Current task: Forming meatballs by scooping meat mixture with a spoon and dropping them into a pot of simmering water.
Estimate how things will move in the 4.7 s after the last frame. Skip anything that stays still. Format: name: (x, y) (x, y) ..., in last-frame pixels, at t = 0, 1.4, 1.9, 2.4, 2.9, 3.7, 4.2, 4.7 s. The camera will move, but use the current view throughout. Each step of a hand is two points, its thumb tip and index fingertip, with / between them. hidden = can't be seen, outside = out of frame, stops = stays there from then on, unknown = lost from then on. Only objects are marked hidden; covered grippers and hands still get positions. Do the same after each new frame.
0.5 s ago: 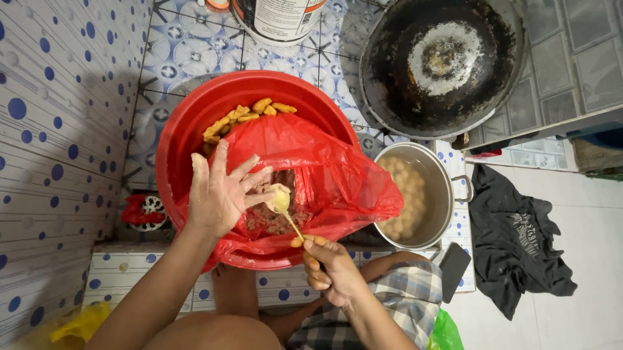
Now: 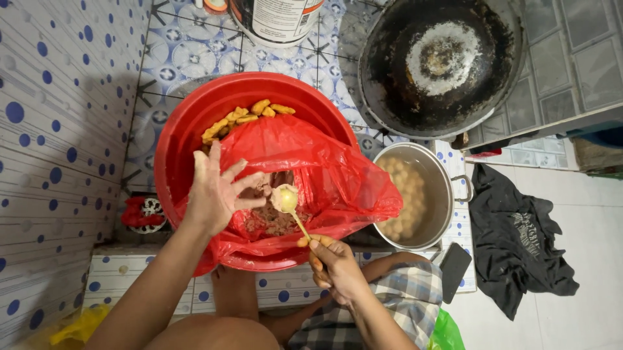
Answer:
yellow spoon: (295, 217) (295, 215) (288, 221) (304, 200) hidden hidden hidden hidden
red plastic bag of meat mixture: (297, 182) (297, 182) (297, 182) (297, 182) (297, 182) (270, 186) (260, 190) (253, 191)
left hand: (195, 150)/(216, 137) (273, 214)/(290, 199) (256, 210)/(280, 178) (231, 207)/(259, 185) (223, 197)/(252, 173) (177, 178)/(186, 149) (155, 179)/(152, 145) (177, 209)/(151, 202)
right hand: (314, 239)/(300, 242) (311, 234)/(304, 229) (311, 237)/(303, 233) (319, 221)/(313, 217) (303, 207)/(299, 203) (362, 220)/(371, 188) (236, 251)/(227, 250) (261, 296)/(256, 236)

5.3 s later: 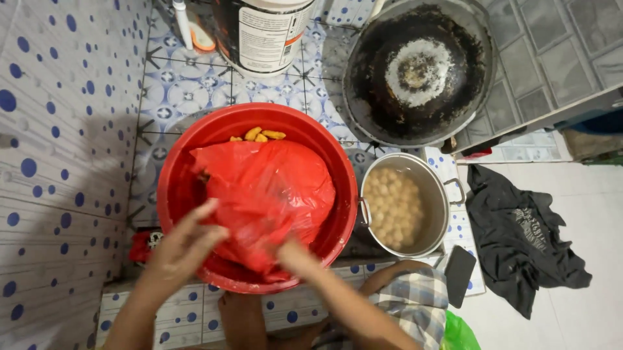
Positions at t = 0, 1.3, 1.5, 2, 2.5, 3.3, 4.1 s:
red plastic bag of meat mixture: (267, 200) (269, 202) (274, 198) (273, 201) (290, 201) (470, 175) (470, 175)
left hand: (217, 237)/(215, 201) (184, 235)/(183, 207) (180, 233)/(179, 205) (183, 240)/(181, 216) (189, 234)/(188, 209) (309, 132)/(312, 123) (467, 80)/(471, 70)
right hand: (275, 230)/(273, 227) (262, 221)/(256, 207) (280, 260)/(268, 231) (287, 204)/(286, 200) (320, 202)/(315, 186) (545, 224)/(528, 217) outside/(612, 261)

